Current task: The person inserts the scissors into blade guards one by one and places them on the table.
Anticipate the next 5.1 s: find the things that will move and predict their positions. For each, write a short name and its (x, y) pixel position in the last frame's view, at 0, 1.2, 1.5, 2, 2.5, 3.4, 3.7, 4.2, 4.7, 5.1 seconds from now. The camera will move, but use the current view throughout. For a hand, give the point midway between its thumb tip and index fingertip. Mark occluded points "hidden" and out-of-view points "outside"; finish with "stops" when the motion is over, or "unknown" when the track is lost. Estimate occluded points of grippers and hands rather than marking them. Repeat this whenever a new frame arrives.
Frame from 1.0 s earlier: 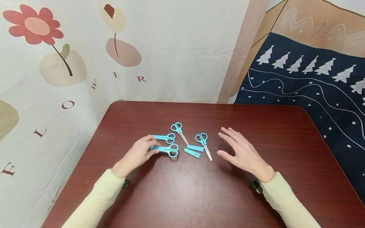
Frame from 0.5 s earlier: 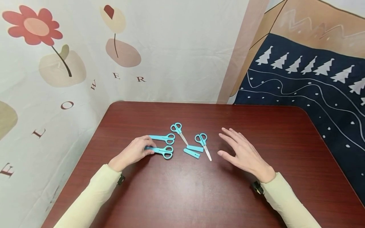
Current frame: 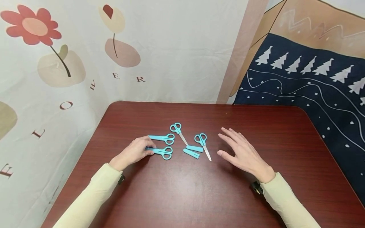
blue-handled scissors: (204, 146) (204, 146) (203, 145) (206, 147) (216, 150) stops
blue plastic blade guard: (191, 153) (191, 153) (191, 153) (191, 153) (191, 153) (191, 153) (192, 153) (192, 157) (190, 160) (188, 161)
left hand: (149, 152) (153, 146) (156, 149) (163, 150) (173, 150) (188, 156) (190, 158) (188, 161) (185, 162) (185, 164)
right hand: (213, 144) (201, 144) (195, 146) (199, 145) (210, 148) (214, 150) (213, 150) (215, 150) (212, 150) (215, 153)

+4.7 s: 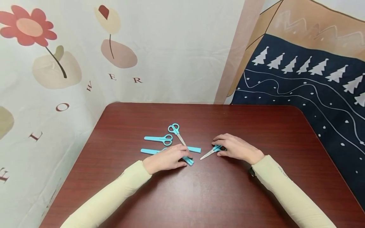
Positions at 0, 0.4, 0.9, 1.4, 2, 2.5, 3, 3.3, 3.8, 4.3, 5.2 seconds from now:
blue-handled scissors: (214, 151) (215, 152) (218, 149) (218, 148) (215, 149) (214, 150) (212, 150) (212, 150) (210, 151) (208, 150) (206, 151)
blue plastic blade guard: (188, 160) (186, 162) (186, 157) (185, 152) (184, 149) (186, 150) (187, 151) (187, 151) (189, 150) stops
left hand: (183, 163) (183, 165) (184, 160) (183, 154) (183, 151) (184, 152) (185, 153) (185, 153) (186, 152) (188, 152) (189, 153)
right hand: (210, 150) (213, 153) (217, 151) (217, 150) (212, 153) (212, 152) (210, 153) (209, 153) (208, 153) (205, 153) (203, 153)

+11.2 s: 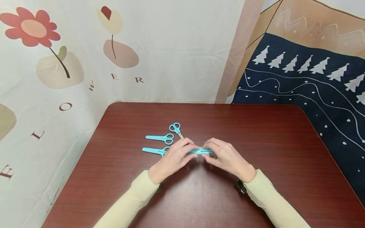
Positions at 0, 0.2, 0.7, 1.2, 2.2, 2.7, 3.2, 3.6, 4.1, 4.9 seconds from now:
blue-handled scissors: (201, 151) (200, 152) (197, 152) (179, 149) (155, 127) (155, 127) (164, 128) stops
blue plastic blade guard: (193, 151) (192, 152) (190, 151) (174, 149) (151, 127) (150, 126) (161, 128) stops
left hand: (193, 154) (192, 154) (188, 152) (171, 151) (147, 128) (147, 127) (156, 128) (157, 127) (149, 129) (141, 141)
right hand: (199, 153) (198, 153) (192, 154) (203, 145) (206, 146) unknown

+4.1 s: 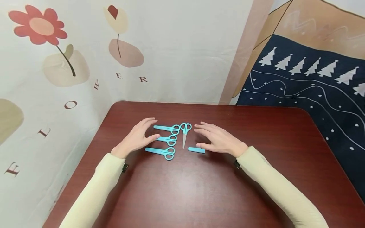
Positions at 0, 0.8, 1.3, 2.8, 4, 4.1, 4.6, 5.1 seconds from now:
blue-handled scissors: (185, 135) (184, 134) (198, 131) (218, 133) (234, 136) (235, 137) (233, 140) (229, 144)
left hand: (153, 129) (144, 141) (154, 140) (192, 148) (196, 152) (195, 153) (194, 152) (192, 151)
right hand: (191, 139) (182, 135) (201, 135) (215, 134) (231, 138) (231, 139) (230, 142) (225, 146)

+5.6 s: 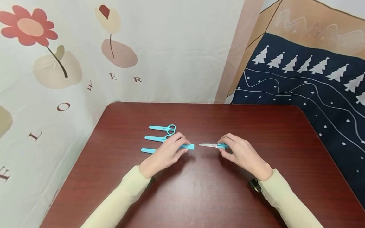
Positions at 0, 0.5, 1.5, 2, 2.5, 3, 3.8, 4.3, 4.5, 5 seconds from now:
blue-handled scissors: (217, 146) (213, 147) (209, 149) (208, 149) (206, 150) stops
right hand: (214, 148) (211, 150) (206, 151) (204, 151) (203, 151) stops

